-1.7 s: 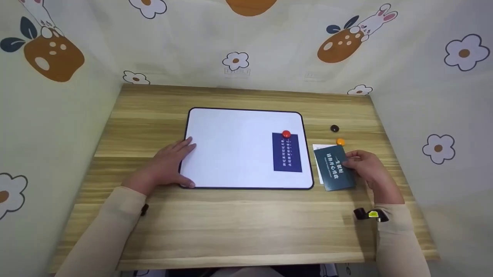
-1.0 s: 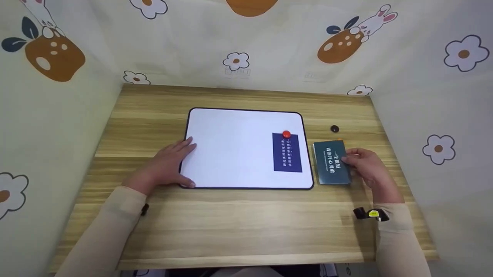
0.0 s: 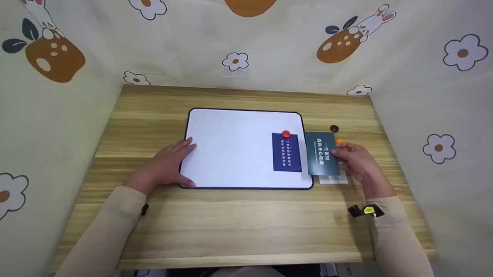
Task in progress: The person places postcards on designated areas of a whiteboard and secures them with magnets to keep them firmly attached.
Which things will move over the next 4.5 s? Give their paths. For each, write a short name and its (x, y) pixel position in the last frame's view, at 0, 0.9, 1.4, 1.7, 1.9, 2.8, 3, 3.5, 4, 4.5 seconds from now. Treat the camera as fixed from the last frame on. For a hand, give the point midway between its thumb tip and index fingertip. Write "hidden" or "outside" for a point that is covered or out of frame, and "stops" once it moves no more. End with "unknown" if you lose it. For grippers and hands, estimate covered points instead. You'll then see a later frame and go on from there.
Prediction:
dark green postcard: (322, 154) (305, 149) (293, 147) (286, 148) (284, 148) (273, 147) (269, 147) (260, 148) (255, 148) (254, 149)
right hand: (329, 152) (313, 147) (301, 145) (296, 145) (292, 144) (281, 144) (277, 145) (269, 145) (264, 147) (262, 147)

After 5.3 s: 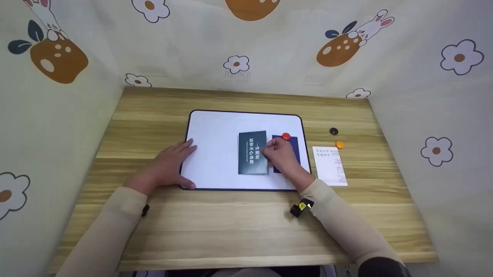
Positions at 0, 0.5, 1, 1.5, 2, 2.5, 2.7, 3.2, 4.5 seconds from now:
right hand: (260, 152) (260, 153) (259, 152) (260, 153) (263, 148) (298, 134) (317, 128) (333, 124) (328, 132)

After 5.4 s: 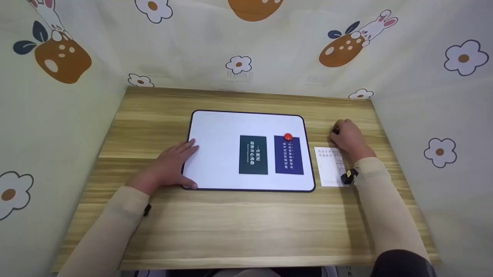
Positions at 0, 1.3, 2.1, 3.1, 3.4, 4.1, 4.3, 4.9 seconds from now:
black round magnet: (336, 131) (330, 129) (312, 128) (285, 131) (277, 131) (265, 131) (262, 131) (256, 130)
right hand: (330, 134) (324, 132) (308, 131) (278, 135) (270, 134) (258, 134) (256, 133) (250, 133)

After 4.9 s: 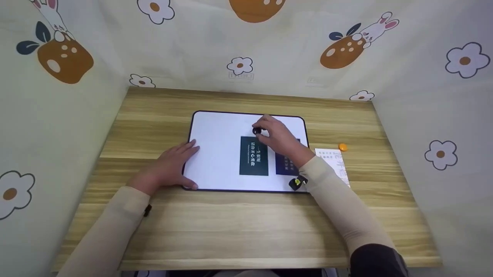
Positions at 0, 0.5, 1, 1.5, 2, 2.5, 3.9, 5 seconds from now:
right hand: (251, 134) (249, 136) (249, 138) (249, 139) (250, 139) (252, 139) (335, 159) (331, 171)

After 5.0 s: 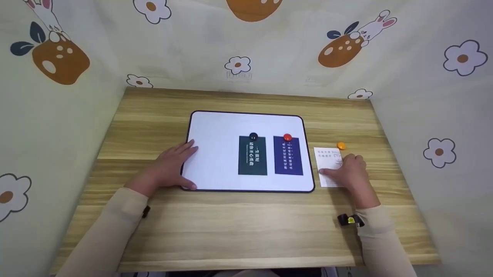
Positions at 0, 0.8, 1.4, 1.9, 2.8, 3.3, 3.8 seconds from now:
white postcard: (330, 167) (330, 167) (330, 167) (330, 167) (329, 166) (332, 159) (327, 149)
right hand: (329, 170) (330, 171) (330, 170) (331, 170) (337, 163) (340, 157) (337, 147)

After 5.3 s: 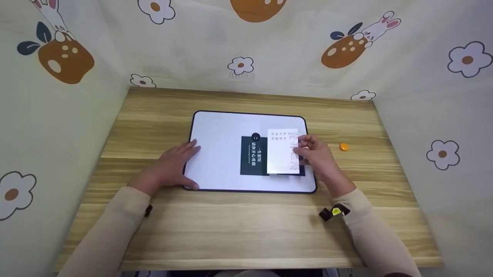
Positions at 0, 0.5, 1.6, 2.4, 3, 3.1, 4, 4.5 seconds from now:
white postcard: (283, 151) (267, 151) (238, 151) (223, 149) (218, 146) (218, 146) (215, 153) (214, 155)
right hand: (293, 147) (276, 148) (248, 149) (233, 147) (227, 145) (226, 144) (223, 149) (222, 152)

